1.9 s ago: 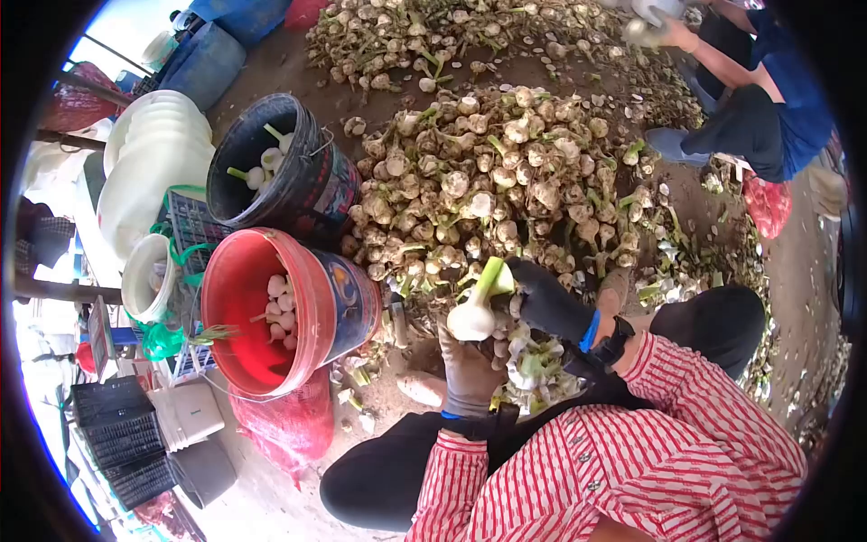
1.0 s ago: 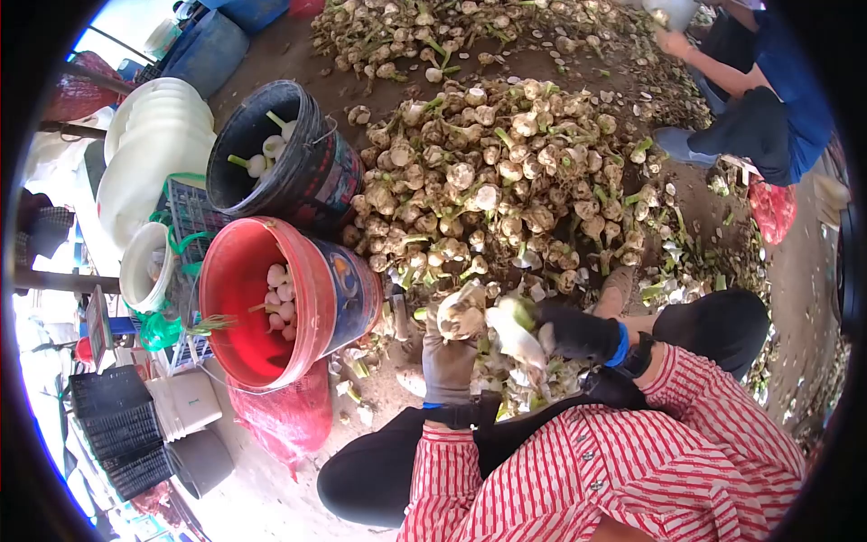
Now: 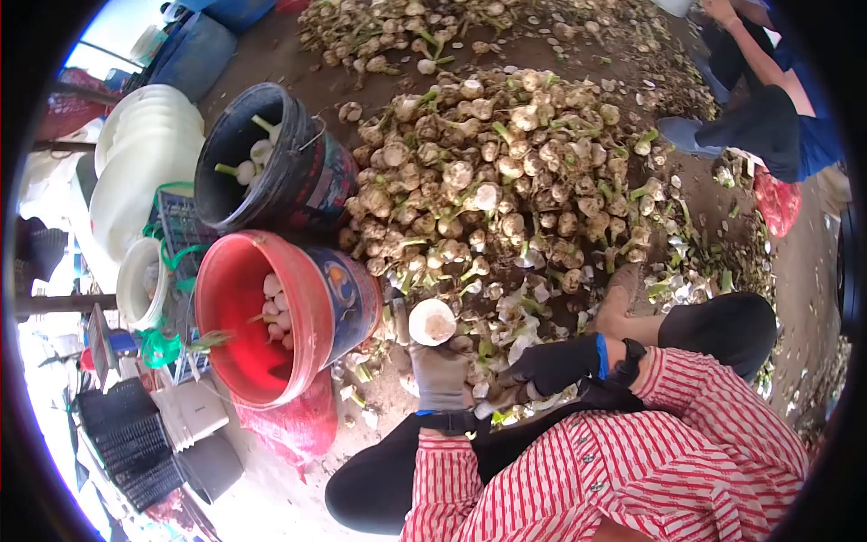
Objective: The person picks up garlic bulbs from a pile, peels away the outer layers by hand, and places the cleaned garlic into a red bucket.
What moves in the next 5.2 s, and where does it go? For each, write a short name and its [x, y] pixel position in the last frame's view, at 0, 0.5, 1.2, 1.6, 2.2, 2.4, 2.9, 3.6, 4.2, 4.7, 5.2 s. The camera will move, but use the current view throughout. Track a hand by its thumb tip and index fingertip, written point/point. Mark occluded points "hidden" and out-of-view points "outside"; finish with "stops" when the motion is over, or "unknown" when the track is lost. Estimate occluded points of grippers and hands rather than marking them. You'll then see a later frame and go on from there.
large garlic bulb with green stem: [432, 322] [228, 125] [255, 136] stops
garlic bulb with green stem: hidden hidden [468, 316] [482, 334] [470, 337] [478, 319] [475, 340] [432, 328] hidden hidden hidden
garlic bulb with green stem: hidden hidden hidden hidden hidden hidden hidden hidden hidden [454, 315] [471, 334]
left hand: [412, 320]/[429, 310] [395, 269]/[411, 248] [478, 310]/[458, 298] [505, 338]/[469, 315] [440, 330]/[477, 313] [468, 334]/[476, 312] [466, 347]/[481, 317] [436, 336]/[425, 322] [390, 319]/[402, 302] [471, 317]/[440, 299] [483, 336]/[456, 319]
right hand: [524, 395]/[502, 391] [511, 228]/[520, 212] [491, 317]/[480, 288] [480, 322]/[481, 300] [500, 318]/[486, 301] [498, 310]/[489, 290] [506, 314]/[493, 307] [536, 263]/[511, 259] [482, 270]/[468, 252] [453, 302]/[450, 295] [484, 324]/[474, 312]

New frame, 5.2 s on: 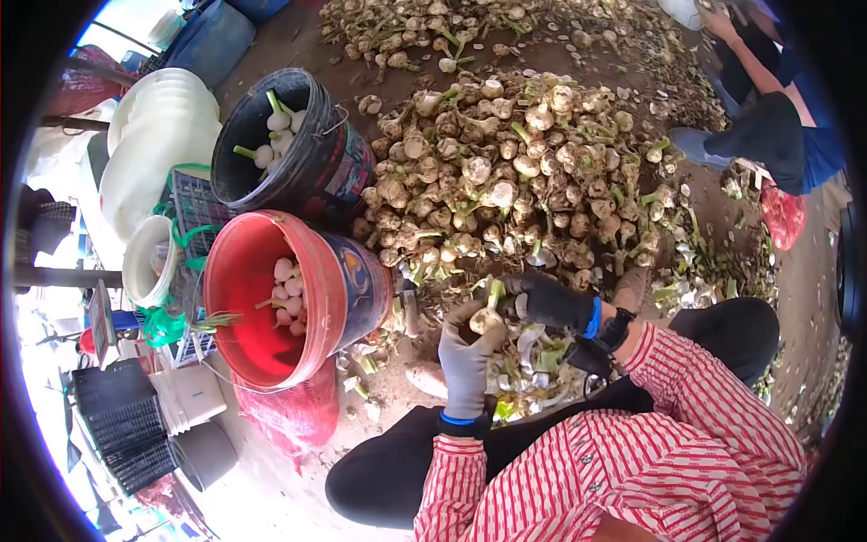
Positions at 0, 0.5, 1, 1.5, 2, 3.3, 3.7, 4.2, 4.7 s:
garlic bulb with green stem: [486, 322] [490, 321] [485, 316] [484, 317] [486, 315] [228, 335] hidden hidden hidden
garlic bulb with green stem: hidden hidden hidden hidden hidden hidden [459, 259] [466, 307] [465, 319]
left hand: [499, 324]/[472, 308] [503, 324]/[478, 307] [496, 321]/[474, 302] [456, 314]/[482, 301] [472, 316]/[470, 302] [289, 354]/[309, 316] [450, 306]/[421, 289] [477, 317]/[451, 293] [440, 315]/[476, 303]
right hand: [501, 312]/[490, 302] [494, 311]/[490, 302] [498, 310]/[496, 300] [498, 304]/[489, 287] [514, 299]/[502, 295] [497, 310]/[494, 291] [457, 256]/[458, 259] [472, 293]/[464, 287] [497, 304]/[487, 272]

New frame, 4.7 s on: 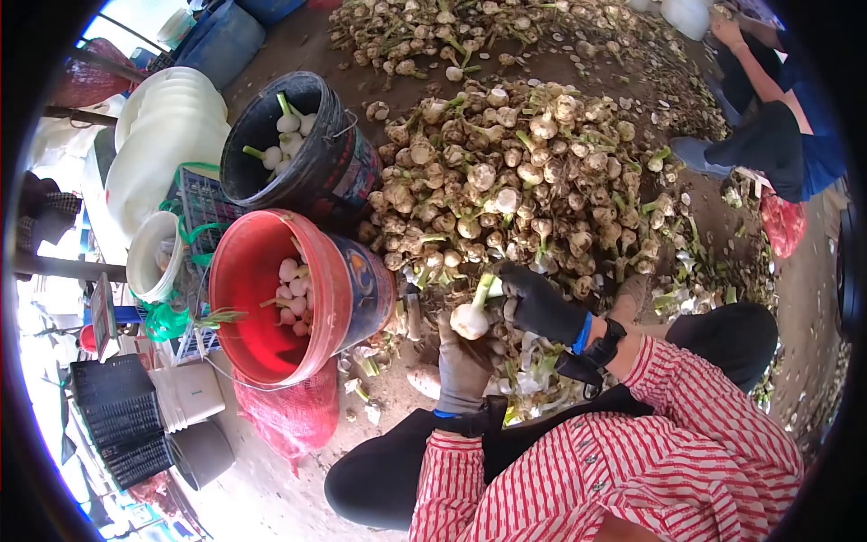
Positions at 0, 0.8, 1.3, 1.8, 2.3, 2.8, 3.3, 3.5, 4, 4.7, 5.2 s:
garlic bulb with green stem: [469, 320] [448, 342] [451, 326] [442, 316] [304, 319] hidden hidden hidden hidden hidden hidden
small garlic bulb with green stem: hidden hidden hidden hidden hidden [480, 271] [468, 305] [474, 309] [476, 318] [484, 314] [464, 326]
left hand: [444, 315]/[480, 304] [420, 332]/[437, 318] [454, 335]/[446, 315] [422, 326]/[422, 311] [298, 340]/[311, 305] [461, 293]/[440, 278] [483, 313]/[460, 292] [490, 317]/[465, 296] [475, 318]/[468, 300] [473, 316]/[469, 304] [437, 316]/[451, 305]
right hand: [500, 305]/[490, 274] [515, 348]/[502, 344] [489, 335]/[475, 304] [477, 321]/[471, 289] [506, 305]/[488, 296] [486, 261]/[475, 258] [472, 299]/[470, 285] [483, 298]/[478, 294] [497, 309]/[485, 295] [499, 302]/[495, 284] [497, 325]/[493, 330]

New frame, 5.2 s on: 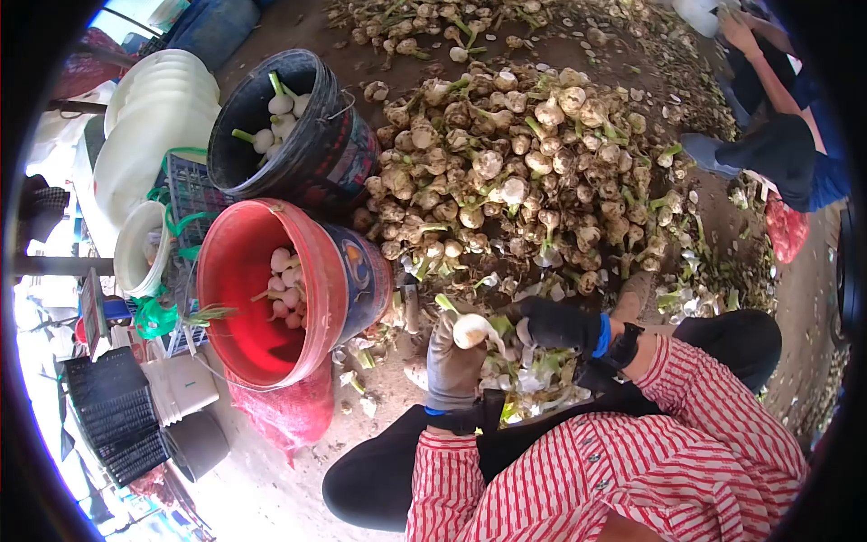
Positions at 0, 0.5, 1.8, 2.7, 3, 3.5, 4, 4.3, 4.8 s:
small garlic bulb with green stem: [470, 331] [459, 312] [457, 315] [444, 323] [445, 317] [431, 319] hidden hidden hidden
garlic bulb with green stem: hidden hidden hidden hidden hidden hidden hidden [434, 298] [471, 318]
left hand: [442, 320]/[457, 308] [428, 315]/[443, 307] [437, 313]/[440, 308] [429, 321]/[438, 318] [429, 317]/[439, 319] [407, 319]/[417, 321] [371, 316]/[385, 304] [448, 304]/[421, 287] [488, 329]/[463, 301]
right hand: [506, 331]/[501, 334] [488, 310]/[474, 293] [477, 307]/[461, 293] [469, 313]/[459, 300] [464, 317]/[444, 298] [476, 314]/[462, 303] [424, 259]/[421, 256] [436, 269]/[440, 278] [486, 310]/[466, 290]

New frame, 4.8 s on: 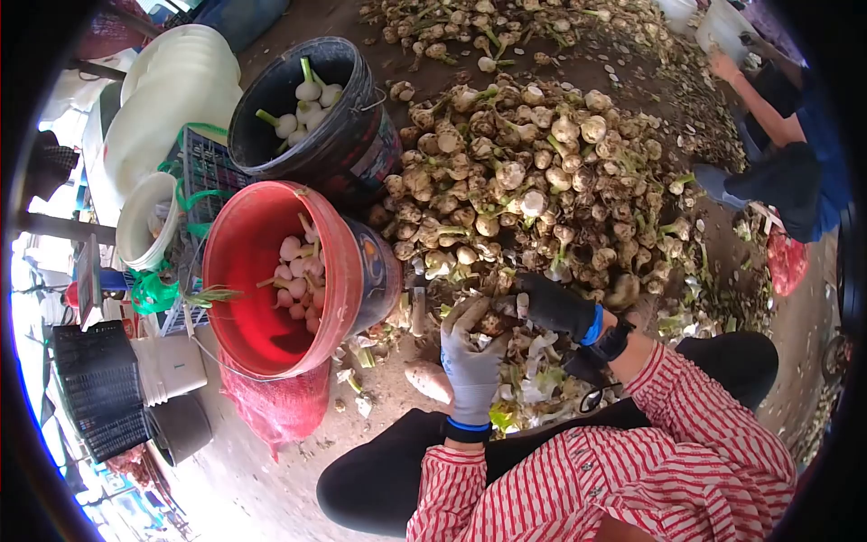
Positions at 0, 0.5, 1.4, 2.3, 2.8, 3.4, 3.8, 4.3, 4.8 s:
garlic bulb with green stem: [490, 322] [504, 340] [504, 336] [475, 331] [482, 336] hidden hidden hidden hidden
small garlic bulb with green stem: hidden hidden hidden hidden hidden hidden [478, 299] [493, 322] [499, 330]
left hand: [506, 334]/[485, 305] [508, 346]/[499, 317] [493, 343]/[495, 319] [456, 337]/[466, 319] [453, 333]/[472, 320] [410, 305]/[428, 287] [486, 310]/[469, 292] [507, 332]/[487, 308] [495, 331]/[494, 312]
right hand: [506, 315]/[488, 294] [536, 327]/[517, 303] [540, 315]/[524, 305] [612, 276]/[567, 286] [520, 285]/[502, 278] [489, 255]/[504, 227] [499, 303]/[484, 288] [508, 317]/[501, 311] [525, 317]/[519, 309]

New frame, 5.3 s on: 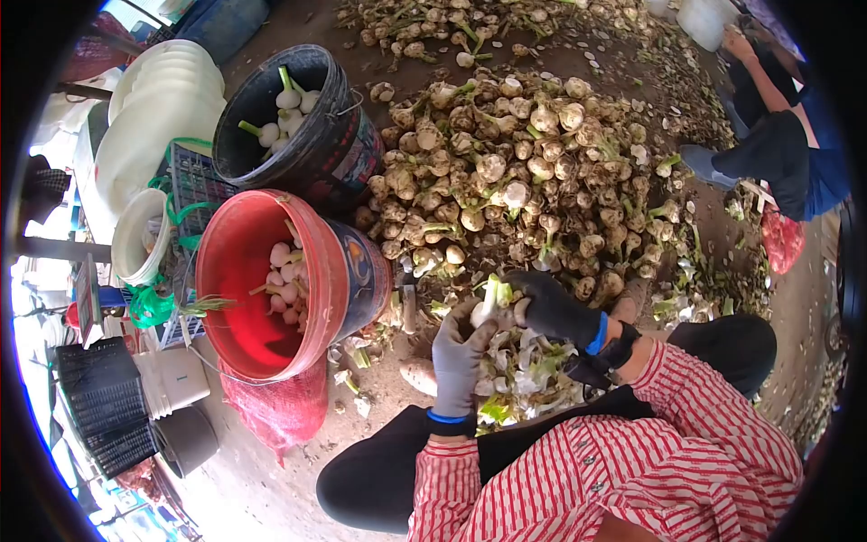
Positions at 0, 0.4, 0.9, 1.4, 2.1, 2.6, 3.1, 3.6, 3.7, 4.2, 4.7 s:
small garlic bulb with green stem: [484, 316] [488, 338] [421, 312] hidden hidden hidden hidden hidden hidden hidden hidden
garlic bulb with green stem: hidden hidden hidden hidden [497, 320] [528, 336] [509, 325] [535, 343] [533, 347] [486, 314] hidden
left hand: [486, 320]/[473, 304] [477, 331]/[480, 318] [388, 324]/[403, 307] [443, 327]/[423, 301] [509, 329]/[488, 298] [535, 346]/[522, 313] [484, 311]/[526, 311] [536, 338]/[528, 317] [525, 334]/[529, 322] [456, 316]/[473, 305] [471, 309]/[475, 293]
right hand: [519, 297]/[505, 280] [522, 305]/[512, 294] [524, 302]/[502, 298] [451, 259]/[441, 243] [511, 303]/[506, 298] [552, 322]/[539, 313] [546, 309]/[538, 285] [568, 318]/[568, 324] [567, 318]/[568, 324] [599, 326]/[586, 322] [548, 300]/[544, 296]

